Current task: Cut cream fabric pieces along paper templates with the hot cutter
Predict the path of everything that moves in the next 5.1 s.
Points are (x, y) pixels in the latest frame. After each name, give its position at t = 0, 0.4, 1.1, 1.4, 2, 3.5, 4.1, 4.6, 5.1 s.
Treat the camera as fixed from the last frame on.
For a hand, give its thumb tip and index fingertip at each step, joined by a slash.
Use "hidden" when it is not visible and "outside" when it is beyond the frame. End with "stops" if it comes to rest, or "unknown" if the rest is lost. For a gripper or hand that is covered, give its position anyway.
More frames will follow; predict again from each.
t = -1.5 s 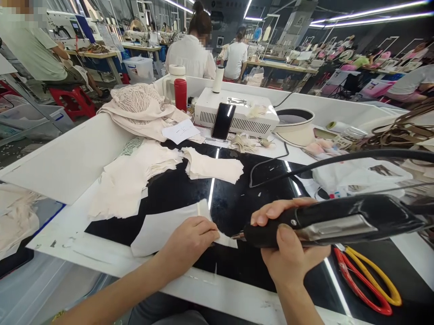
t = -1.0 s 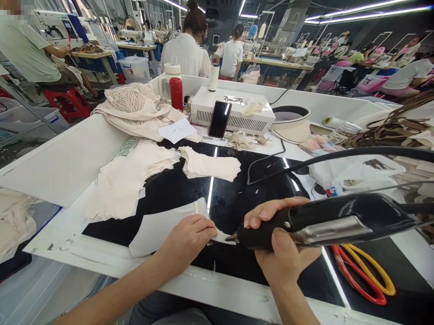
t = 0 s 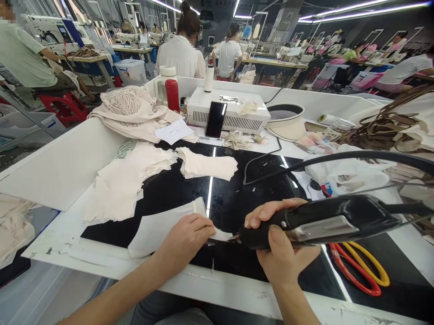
black handheld hot cutter: (315, 223) (317, 210) (302, 197) (289, 195) (288, 189) (279, 208) (292, 206) (293, 214) (307, 225)
cream fabric piece with seam: (168, 224) (193, 220) (199, 243) (194, 242) (191, 246) (188, 255) (184, 261) (180, 243) (181, 244)
left hand: (210, 234)/(217, 235) (196, 226)/(204, 224) (210, 231)/(216, 223) (210, 239)/(222, 223) (207, 239)/(219, 221) (208, 245)/(226, 219) (191, 238)/(202, 238) (196, 218)/(207, 218) (196, 221)/(204, 220)
right hand: (267, 219)/(284, 204) (268, 211)/(287, 196) (256, 200)/(276, 191) (250, 199)/(266, 191) (248, 193)/(265, 186) (234, 214)/(254, 200) (248, 210)/(265, 195) (248, 218)/(260, 200) (257, 227)/(269, 208)

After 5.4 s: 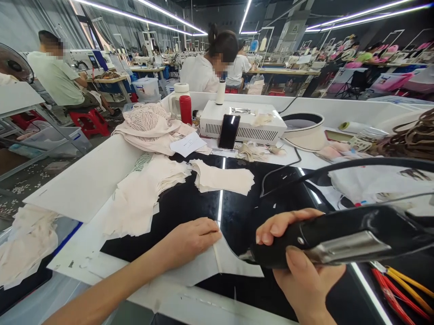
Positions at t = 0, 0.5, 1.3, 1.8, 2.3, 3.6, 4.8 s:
black handheld hot cutter: (342, 238) (288, 197) (297, 207) (309, 215) (286, 215) (316, 238) (336, 263)
cream fabric piece with seam: (198, 265) (199, 269) (200, 266) (202, 265) (204, 265) (204, 264) (188, 250)
left hand: (212, 238)/(222, 238) (213, 239)/(220, 240) (213, 241)/(220, 241) (217, 247)/(223, 243) (218, 252)/(224, 250) (212, 249)/(223, 252) (229, 271)/(236, 274)
right hand: (284, 238)/(296, 216) (244, 197)/(258, 185) (247, 206)/(261, 193) (268, 218)/(283, 202) (251, 217)/(274, 206) (287, 246)/(302, 227) (316, 280)/(318, 251)

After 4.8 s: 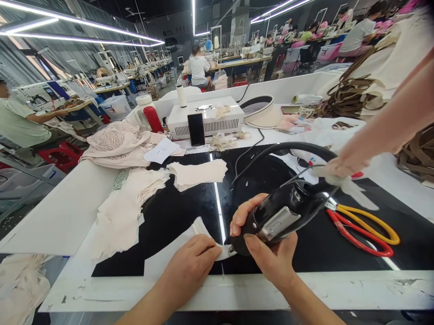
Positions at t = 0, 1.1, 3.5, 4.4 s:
black handheld hot cutter: (281, 215) (259, 206) (300, 164) (300, 164)
cream fabric piece with seam: (176, 248) (173, 250) (194, 202) (197, 177)
left hand: (215, 254)/(223, 255) (209, 256)/(224, 253) (187, 177)/(190, 171) (180, 170)/(178, 168)
right hand: (244, 229)/(250, 208) (223, 218)/(237, 201) unknown

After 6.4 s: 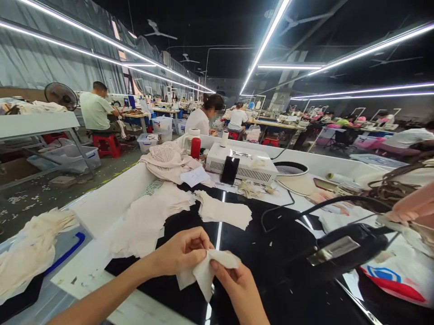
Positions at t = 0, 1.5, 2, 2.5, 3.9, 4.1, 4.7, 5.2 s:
black handheld hot cutter: (336, 253) (336, 253) (336, 253) (336, 253) (312, 253) (314, 261) (321, 290) (318, 294)
cream fabric piece with seam: (205, 269) (199, 277) (220, 264) (203, 253) (209, 260) stops
left hand: (210, 256)/(205, 253) (208, 251)/(200, 261) (221, 284)/(222, 273) (218, 299)/(227, 282) (227, 304)/(228, 302) (234, 309)/(235, 311) (237, 303)/(236, 313) (237, 305)/(236, 316)

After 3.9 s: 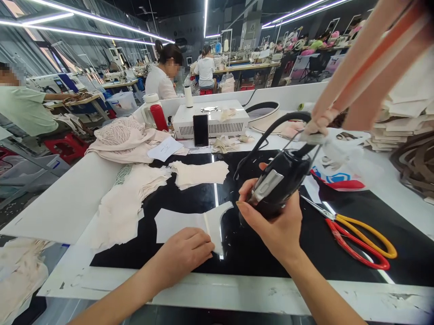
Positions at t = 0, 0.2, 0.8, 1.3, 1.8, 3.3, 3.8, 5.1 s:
black handheld hot cutter: (275, 185) (275, 191) (275, 214) (264, 217) (270, 221) (269, 219) (268, 215) (262, 217)
left hand: (211, 250)/(213, 248) (217, 252)/(219, 252) (219, 246)/(220, 254) (219, 248)/(220, 255) (222, 245)/(222, 244) (220, 259)/(221, 249) stops

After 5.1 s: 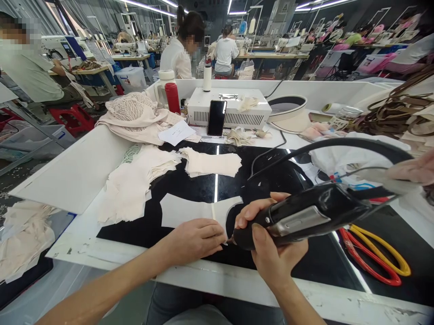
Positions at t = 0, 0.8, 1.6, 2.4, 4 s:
black handheld hot cutter: (302, 217) (351, 200) (337, 202) (346, 203) hidden
cream fabric piece with seam: (195, 212) (190, 222) (186, 223) (185, 221) (179, 224)
left hand: (224, 246)/(228, 239) (222, 252)/(229, 248) (232, 239)/(244, 232) (231, 237)/(243, 230) (241, 247)/(243, 234)
right hand: (247, 220)/(272, 198) (290, 204)/(316, 186) (277, 206)/(310, 190) (283, 206)/(320, 195) unknown

